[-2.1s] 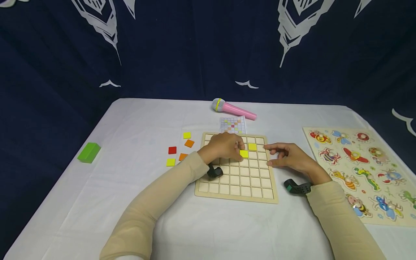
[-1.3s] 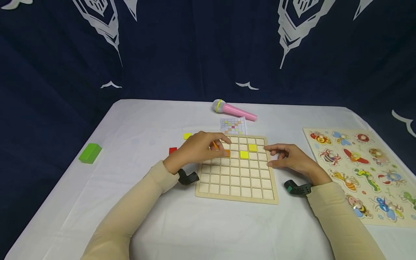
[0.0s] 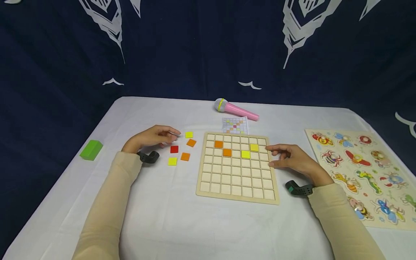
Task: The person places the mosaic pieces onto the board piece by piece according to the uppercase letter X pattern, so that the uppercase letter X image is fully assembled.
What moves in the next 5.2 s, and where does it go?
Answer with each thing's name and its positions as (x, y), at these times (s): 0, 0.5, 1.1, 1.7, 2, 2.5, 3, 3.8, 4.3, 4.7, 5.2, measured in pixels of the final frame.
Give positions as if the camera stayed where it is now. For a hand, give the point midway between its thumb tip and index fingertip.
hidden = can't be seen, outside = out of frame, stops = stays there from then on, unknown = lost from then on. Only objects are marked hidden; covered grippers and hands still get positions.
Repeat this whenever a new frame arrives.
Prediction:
red square mosaic tile: (174, 149) (174, 149) (177, 146) (181, 139) (187, 139) (201, 146) (215, 153) (230, 157) (234, 160) stops
left hand: (181, 139) (178, 147) (179, 147) (183, 140) (188, 140) (202, 147) (216, 154) (233, 159) (237, 161) stops

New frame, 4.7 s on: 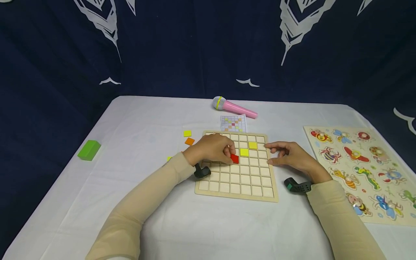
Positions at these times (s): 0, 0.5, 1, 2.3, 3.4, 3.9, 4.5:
yellow square mosaic tile: (187, 133) (187, 133) (187, 133) (187, 133) (186, 133) (184, 130) (196, 136)
left hand: (237, 160) (237, 160) (235, 153) (188, 127) (188, 133) (187, 131) (198, 137)

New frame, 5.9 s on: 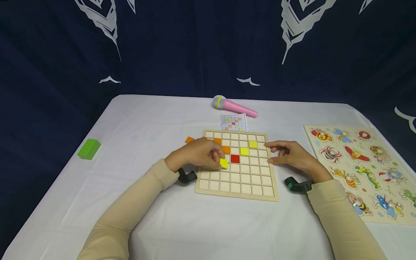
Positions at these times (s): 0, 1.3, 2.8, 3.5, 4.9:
left hand: (226, 164) (228, 167) (195, 135) (192, 141) (194, 135)

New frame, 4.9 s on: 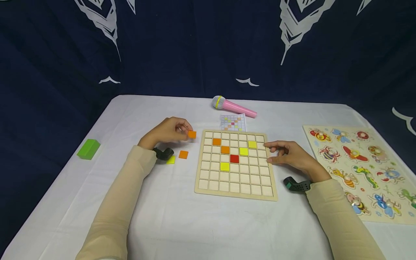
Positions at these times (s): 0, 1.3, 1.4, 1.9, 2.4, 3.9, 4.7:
orange square mosaic tile: (192, 134) (226, 156) (228, 158) (240, 166) (244, 167) stops
left hand: (194, 135) (228, 157) (231, 159) (242, 166) (247, 168) (245, 161) (208, 154)

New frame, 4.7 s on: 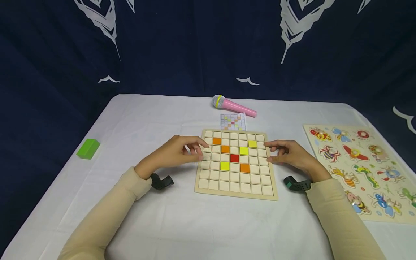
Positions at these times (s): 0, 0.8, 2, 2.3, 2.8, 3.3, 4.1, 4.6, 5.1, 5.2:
yellow square mosaic tile: (171, 159) (171, 159) (171, 156) (176, 154) (189, 156) (201, 165) (212, 172) stops
left hand: (208, 153) (175, 158) (172, 158) (176, 155) (190, 159) (202, 168) (213, 174) stops

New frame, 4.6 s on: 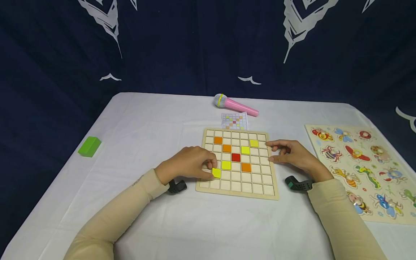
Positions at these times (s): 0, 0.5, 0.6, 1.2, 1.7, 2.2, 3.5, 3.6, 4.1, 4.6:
orange square mosaic tile: (184, 153) (184, 153) (184, 153) (184, 153) (184, 153) (184, 153) (191, 149) (194, 149) (208, 150) (227, 158)
left hand: (217, 174) (217, 176) (217, 175) (207, 155) (192, 146) (188, 153) (193, 149) (195, 150) (210, 153) (228, 159)

